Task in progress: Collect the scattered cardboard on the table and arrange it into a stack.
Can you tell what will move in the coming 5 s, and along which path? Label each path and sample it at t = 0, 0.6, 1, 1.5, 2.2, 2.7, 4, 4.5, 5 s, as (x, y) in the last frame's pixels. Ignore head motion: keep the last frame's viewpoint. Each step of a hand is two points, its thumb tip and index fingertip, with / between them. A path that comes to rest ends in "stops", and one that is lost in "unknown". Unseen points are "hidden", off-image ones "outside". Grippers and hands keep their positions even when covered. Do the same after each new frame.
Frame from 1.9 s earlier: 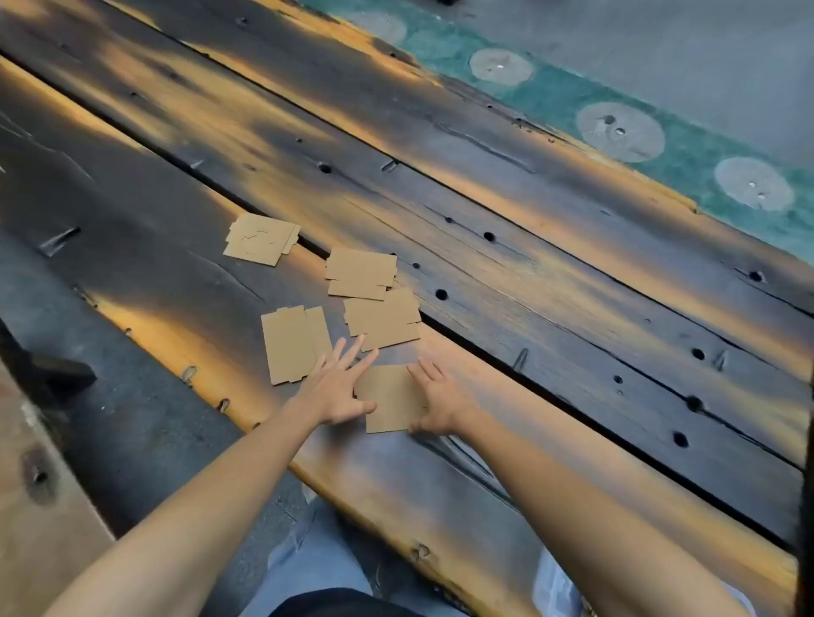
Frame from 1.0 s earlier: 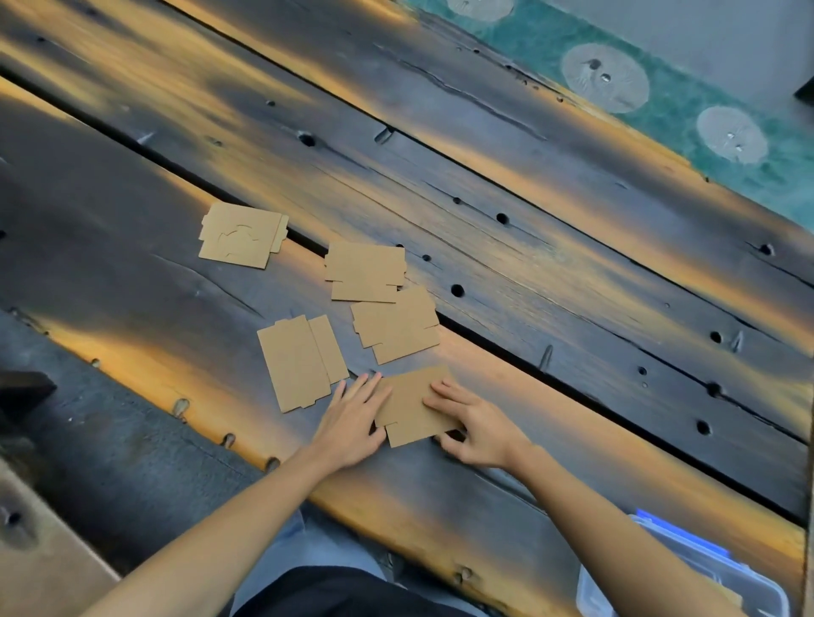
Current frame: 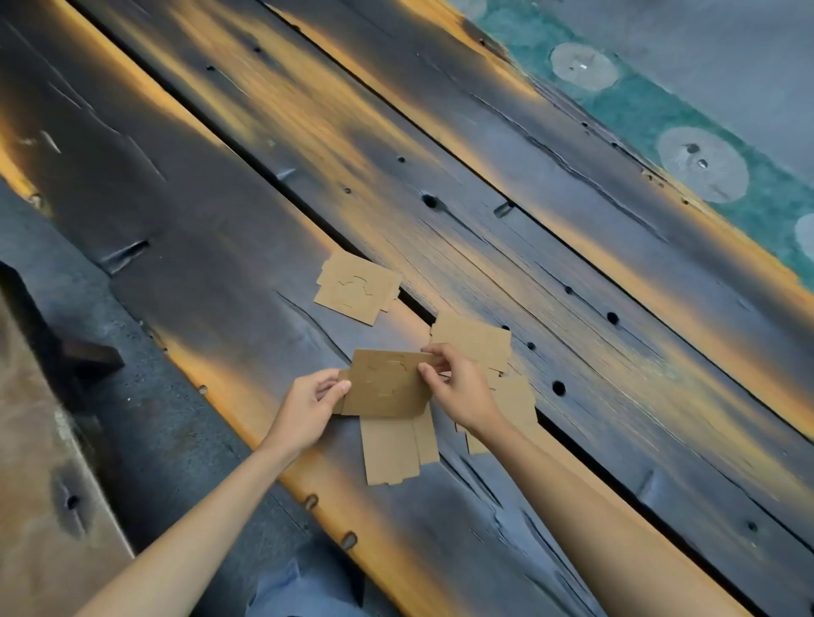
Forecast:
brown die-cut cardboard piece: (385, 384) (296, 322) (287, 306) (325, 332) (394, 449) (400, 470) (310, 413) hidden hidden
brown die-cut cardboard piece: (356, 288) (358, 284) (362, 281) (410, 317) (427, 434) (408, 443) (318, 377) (361, 395) hidden
brown die-cut cardboard piece: (397, 447) (397, 447) (397, 447) (397, 447) (397, 447) (397, 447) (421, 437) (441, 409) (412, 445)
left hand: (345, 385)/(355, 379) (258, 332)/(270, 327) (251, 313)/(261, 308) (295, 315)/(307, 318) (377, 409)/(402, 407) (379, 430)/(395, 411) (287, 394)/(298, 373) (341, 405)/(352, 391) (357, 422)/(379, 420)
right hand: (423, 364)/(422, 351) (390, 294)/(389, 302) (396, 286)/(398, 287) (436, 284)/(429, 279) (390, 406)/(367, 348) (386, 391)/(383, 353) (428, 431)/(431, 420) (468, 414)/(464, 409) (444, 427)/(449, 432)

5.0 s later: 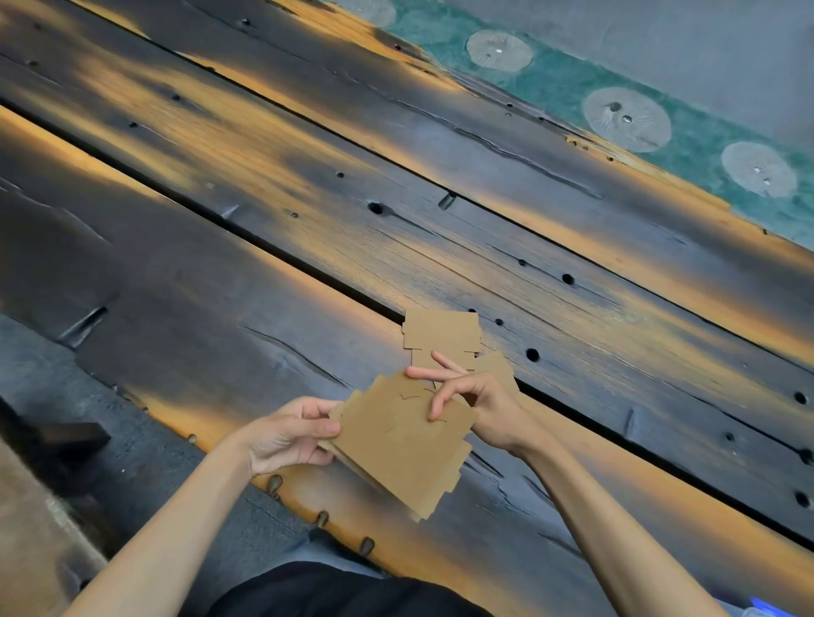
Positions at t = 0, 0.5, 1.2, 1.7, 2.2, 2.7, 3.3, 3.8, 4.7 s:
brown die-cut cardboard piece: (401, 440) (395, 443) (366, 394) (369, 371) (389, 371) hidden hidden hidden hidden
brown die-cut cardboard piece: (441, 335) (441, 335) (427, 333) (438, 334) (419, 321) (401, 350) (407, 375) (393, 373) (426, 419)
brown die-cut cardboard piece: (493, 373) (493, 373) (493, 373) (493, 373) (493, 373) (493, 373) (494, 369) (473, 388) (446, 377)
left hand: (345, 431)/(367, 426) (352, 443)/(373, 431) (330, 401)/(344, 392) (337, 382)/(350, 372) (371, 383)/(376, 367) (387, 385)/(393, 362) (374, 399)/(379, 378) (359, 398)/(365, 378) (394, 404)/(401, 391)
right hand: (427, 416)/(430, 419) (413, 410)/(401, 400) (433, 374)/(438, 298) (442, 345)/(450, 308) (443, 357)/(421, 329) (416, 402)/(395, 362) (463, 388)/(456, 373) (480, 389)/(517, 366) (490, 411)/(478, 395)

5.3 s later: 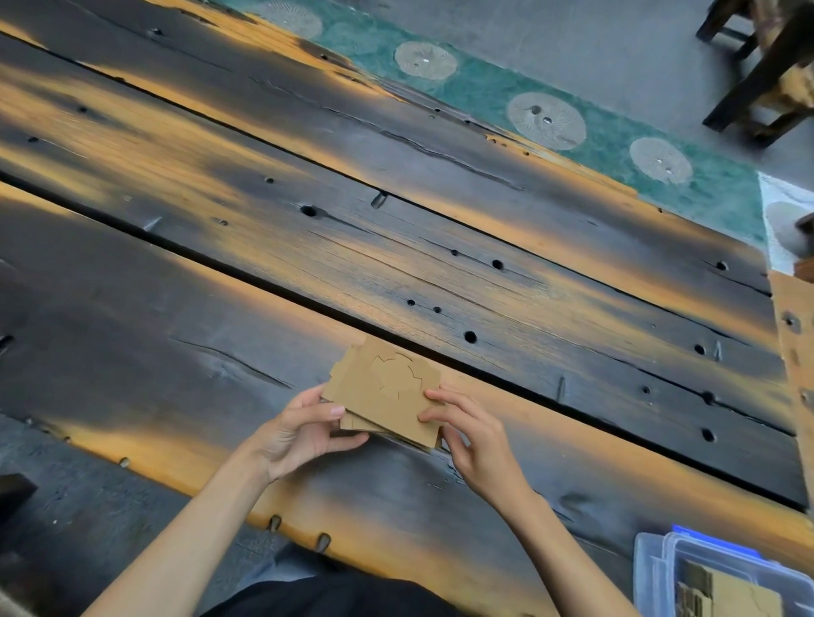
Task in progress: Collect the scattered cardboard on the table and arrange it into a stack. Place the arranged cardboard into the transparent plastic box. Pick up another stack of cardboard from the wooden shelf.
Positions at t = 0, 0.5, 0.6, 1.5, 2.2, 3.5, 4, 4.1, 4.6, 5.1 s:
brown die-cut cardboard piece: (388, 389) (427, 402) (433, 405) (657, 574) outside outside outside outside outside hidden
left hand: (348, 412)/(367, 390) (389, 414)/(397, 398) (397, 418)/(405, 401) (601, 547)/(590, 532) outside outside outside outside outside unknown
right hand: (446, 421)/(426, 417) (477, 428)/(460, 418) (478, 422)/(480, 400) (676, 589)/(687, 561) outside outside outside outside outside unknown

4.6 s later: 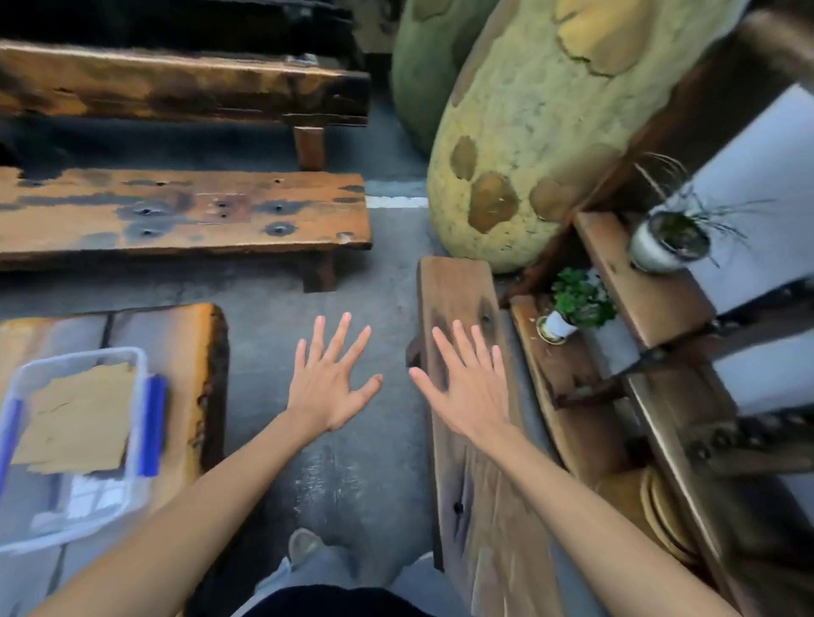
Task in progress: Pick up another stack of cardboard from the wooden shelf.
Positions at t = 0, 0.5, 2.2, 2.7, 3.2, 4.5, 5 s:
neat stack of brown cardboard: hidden hidden hidden outside outside (763, 308) (553, 328)
left hand: (380, 376)/(365, 328) (598, 395)/(589, 340) unknown
right hand: (417, 371)/(439, 327) (650, 410)/(678, 378) unknown

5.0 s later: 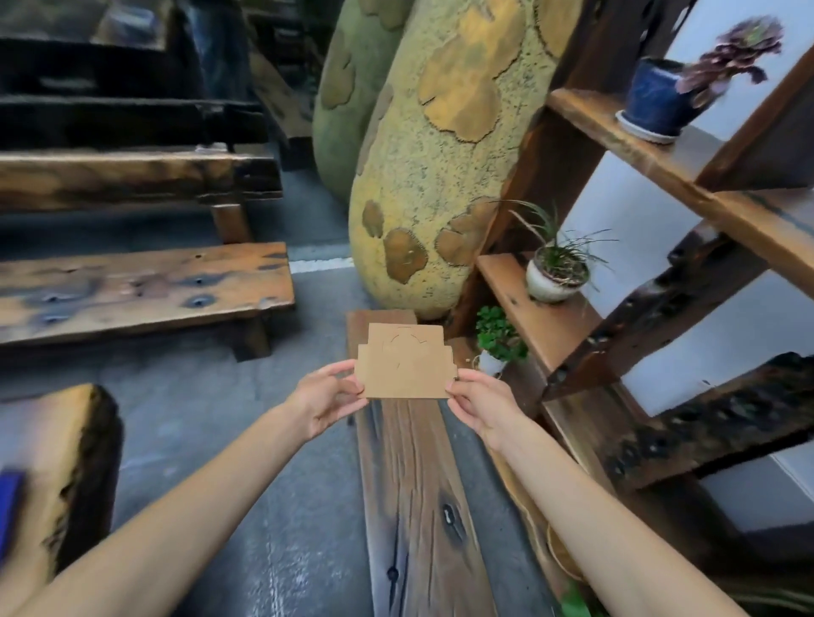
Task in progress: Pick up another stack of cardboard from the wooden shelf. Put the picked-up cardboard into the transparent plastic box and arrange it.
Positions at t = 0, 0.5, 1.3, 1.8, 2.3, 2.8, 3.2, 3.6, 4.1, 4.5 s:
neat stack of brown cardboard: (406, 363) (237, 406) outside outside outside outside outside outside outside outside
left hand: (357, 396)/(360, 368) (186, 454)/(185, 425) outside outside outside outside outside outside outside outside
right hand: (445, 387)/(452, 375) (288, 416)/(295, 401) (25, 472)/(33, 453) outside outside outside outside outside outside outside

